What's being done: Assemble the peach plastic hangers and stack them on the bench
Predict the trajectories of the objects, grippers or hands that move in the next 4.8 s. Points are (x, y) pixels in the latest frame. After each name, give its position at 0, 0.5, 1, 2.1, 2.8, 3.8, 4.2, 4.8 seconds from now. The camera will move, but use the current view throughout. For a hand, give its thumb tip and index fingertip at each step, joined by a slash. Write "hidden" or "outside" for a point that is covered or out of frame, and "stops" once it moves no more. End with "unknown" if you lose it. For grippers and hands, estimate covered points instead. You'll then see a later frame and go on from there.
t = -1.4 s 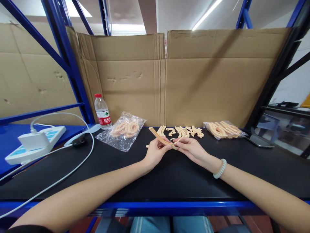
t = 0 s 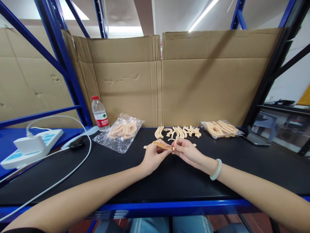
peach plastic hanger arm: (162, 146) (160, 141) (157, 136) (153, 137) (151, 137) (154, 137) stops
peach plastic hanger hook: (174, 138) (177, 135) (171, 140) (171, 141) (170, 141) (170, 144) hidden hidden
left hand: (174, 150)/(170, 149) (173, 151)/(170, 147) (172, 146)/(167, 143) (169, 144)/(161, 142) (169, 143)/(160, 141) (172, 147)/(164, 142) (173, 149)/(164, 143) (173, 152)/(165, 145)
right hand: (172, 145)/(175, 147) (171, 146)/(175, 147) (171, 144)/(175, 147) (176, 137)/(174, 138) (186, 125)/(183, 126) (174, 145)/(173, 142) (172, 149)/(171, 147) (173, 149)/(172, 147)

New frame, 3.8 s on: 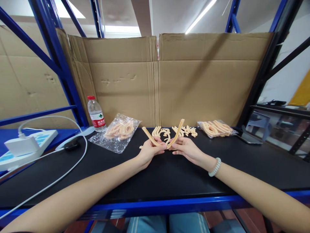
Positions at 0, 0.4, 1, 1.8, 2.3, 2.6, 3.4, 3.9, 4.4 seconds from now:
peach plastic hanger arm: (151, 137) (151, 137) (151, 138) (148, 137) (149, 134) (149, 136) (157, 148) (158, 147) (153, 146)
peach plastic hanger hook: (166, 144) hidden hidden (166, 141) (160, 126) (164, 125) (168, 138) stops
peach plastic hanger arm: (177, 133) (173, 134) (174, 135) (176, 131) (181, 135) (180, 139) (178, 148) stops
left hand: (169, 146)/(161, 142) (169, 148)/(161, 143) (169, 151)/(161, 145) (167, 144)/(159, 142) (154, 136)/(148, 131) (149, 136)/(147, 130) (152, 150)/(150, 150) (151, 149)/(151, 149) unknown
right hand: (171, 144)/(170, 142) (169, 149)/(168, 147) (169, 148)/(168, 146) (169, 145)/(171, 142) (182, 135)/(185, 131) (183, 142)/(187, 138) (185, 152)/(188, 149) (187, 148)/(188, 147) (184, 136)/(184, 138)

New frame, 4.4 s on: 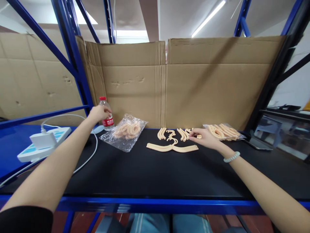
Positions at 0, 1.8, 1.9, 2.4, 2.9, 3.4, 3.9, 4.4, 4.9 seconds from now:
peach plastic hanger arm: (159, 133) (159, 133) (159, 133) (159, 133) (159, 133) (158, 131) (156, 124) (156, 135) (159, 139)
peach plastic hanger hook: (171, 131) (171, 131) (171, 131) (171, 131) (171, 131) (172, 130) (173, 122) (181, 130) (180, 138)
right hand: (190, 138)/(190, 140) (188, 142)/(189, 144) (188, 142)/(189, 144) (189, 139)/(189, 141) (184, 135)/(182, 137) (171, 132)/(176, 132) (175, 127)/(176, 127) (176, 142)/(177, 141) (176, 144)/(177, 144)

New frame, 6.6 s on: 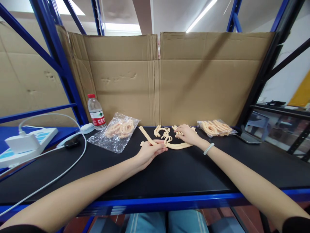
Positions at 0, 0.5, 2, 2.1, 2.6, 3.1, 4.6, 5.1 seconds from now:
peach plastic hanger arm: (148, 137) (149, 137) (148, 138) (148, 138) (145, 138) (144, 135) (153, 144) (153, 144)
peach plastic hanger hook: (167, 138) (165, 138) (163, 138) (163, 138) (162, 137) (157, 129) (168, 137) (168, 137)
peach plastic hanger arm: (176, 131) (179, 130) (175, 134) (175, 134) (174, 132) (176, 140) (180, 144) (180, 144)
left hand: (167, 145)/(166, 143) (167, 145)/(165, 144) (168, 150)/(165, 147) (168, 149)/(165, 147) (165, 145)/(163, 144) (160, 138)/(153, 139) unknown
right hand: (175, 135)/(174, 133) (176, 131)/(174, 133) (170, 150)/(169, 144) (169, 150)/(168, 144) (163, 149)/(166, 143) (180, 140)/(181, 137) stops

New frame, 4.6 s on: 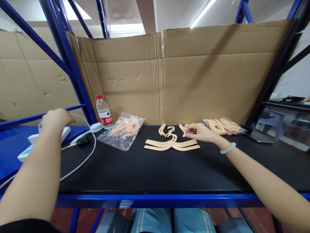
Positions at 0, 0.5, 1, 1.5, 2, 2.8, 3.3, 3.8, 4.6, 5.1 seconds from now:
peach plastic hanger hook: (171, 128) (171, 128) (171, 128) (171, 128) (171, 128) (171, 128) (171, 128) (170, 127) (177, 123) (185, 130)
right hand: (185, 135)/(186, 136) (185, 136)/(186, 138) (185, 136)/(186, 138) (185, 137)/(186, 139) (189, 132)/(189, 134) (188, 148)/(188, 145) (180, 128)/(177, 128) (171, 129)/(172, 128) (178, 121)/(178, 121) (185, 127)/(184, 129)

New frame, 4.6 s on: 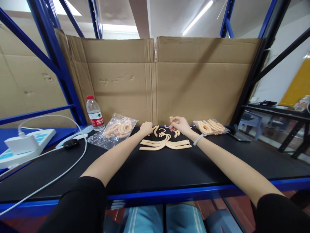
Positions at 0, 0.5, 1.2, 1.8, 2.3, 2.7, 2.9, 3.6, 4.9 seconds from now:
peach plastic hanger arm: (154, 128) (153, 129) (153, 142) (153, 144) (153, 144) (152, 143) (152, 141) (150, 137) (147, 137)
peach plastic hanger hook: (169, 124) (176, 131) (174, 135) (171, 136) (171, 135) (170, 136) (169, 136) (168, 136) (161, 135)
left hand: (154, 130)/(152, 127) (156, 134)/(156, 133) (165, 148)/(158, 145) (164, 149)/(160, 147) (164, 150)/(160, 147) (165, 149)/(159, 147) (165, 148)/(158, 146) (164, 145)/(158, 141) (164, 146)/(162, 145)
right hand: (170, 123)/(170, 123) (176, 128)/(175, 130) (170, 145)/(170, 143) (169, 146)/(169, 146) (168, 146)/(169, 146) (167, 147)/(169, 146) (166, 145)/(169, 145) (168, 141)/(168, 144) (175, 130)/(172, 130)

